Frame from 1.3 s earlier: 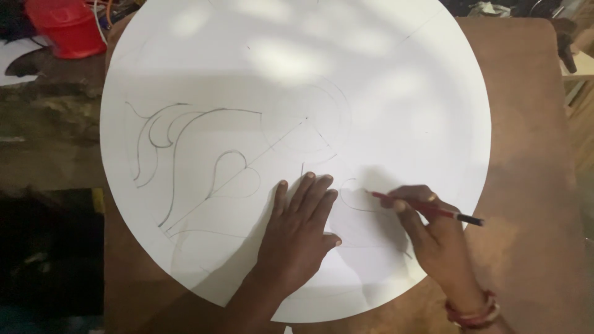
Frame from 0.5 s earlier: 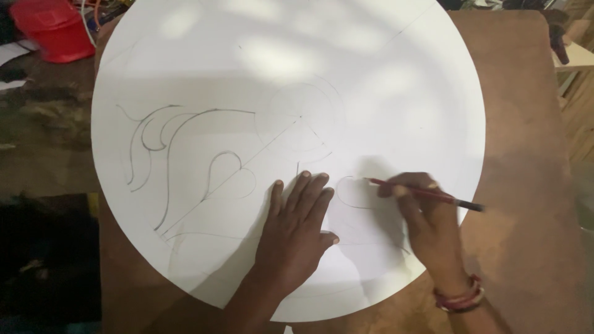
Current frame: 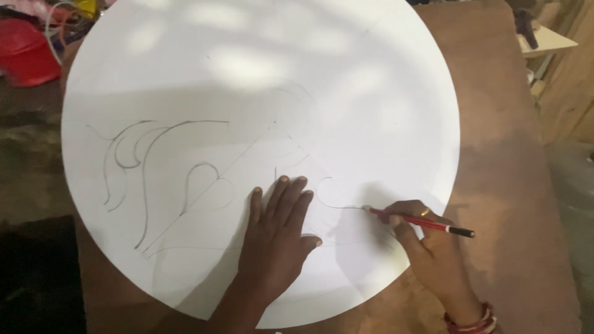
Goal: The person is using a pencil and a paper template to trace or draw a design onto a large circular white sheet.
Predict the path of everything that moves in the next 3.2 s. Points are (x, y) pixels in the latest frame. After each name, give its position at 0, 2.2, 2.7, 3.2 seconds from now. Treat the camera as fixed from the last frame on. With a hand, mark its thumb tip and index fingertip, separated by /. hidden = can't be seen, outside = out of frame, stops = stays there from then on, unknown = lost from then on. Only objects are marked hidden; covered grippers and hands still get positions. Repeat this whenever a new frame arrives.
curved white paper template: (320, 223) (320, 207) (316, 213) (113, 249)
left hand: (319, 243)/(307, 196) (296, 255)/(272, 223) (323, 261)/(297, 229) (181, 268)/(124, 236)

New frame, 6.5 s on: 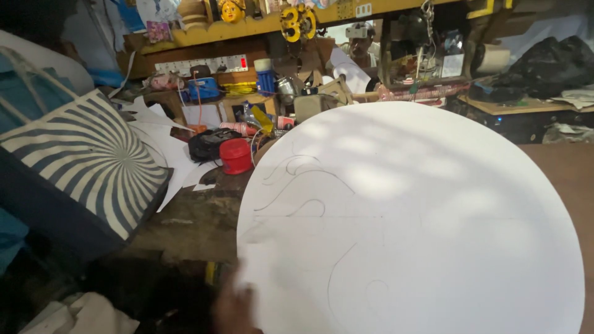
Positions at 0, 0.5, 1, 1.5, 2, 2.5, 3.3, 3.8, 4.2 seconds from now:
red pencil: hidden hidden (482, 321) outside outside outside outside outside outside
curved white paper template: (249, 274) (414, 281) (437, 279) (430, 293) (435, 309) (429, 313) stops
large circular white sheet: (401, 225) (392, 240) stops
left hand: (251, 288)/(243, 263) (389, 295)/(384, 260) (400, 311)/(379, 268) (403, 329)/(397, 296) (401, 333)/(401, 307) outside/(401, 310) outside/(393, 296) stops

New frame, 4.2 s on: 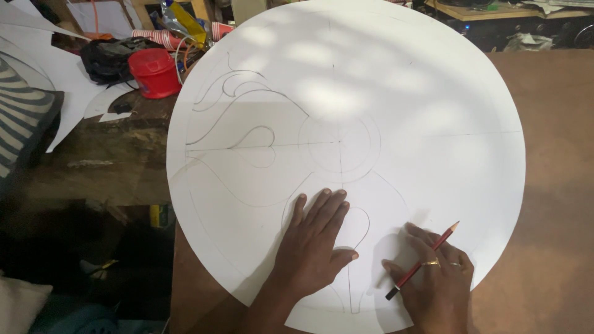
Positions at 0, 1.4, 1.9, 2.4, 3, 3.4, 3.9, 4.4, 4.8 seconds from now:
red pencil: (422, 261) hidden hidden hidden (432, 267) (431, 266) (431, 265) (436, 267) (436, 267)

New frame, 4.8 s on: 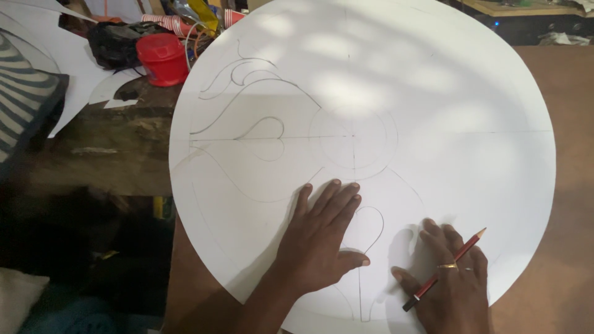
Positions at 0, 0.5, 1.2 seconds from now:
red pencil: (445, 269) (444, 269) (504, 318)
right hand: (398, 273)/(426, 229) (400, 270)/(428, 231) (455, 301)/(474, 270)

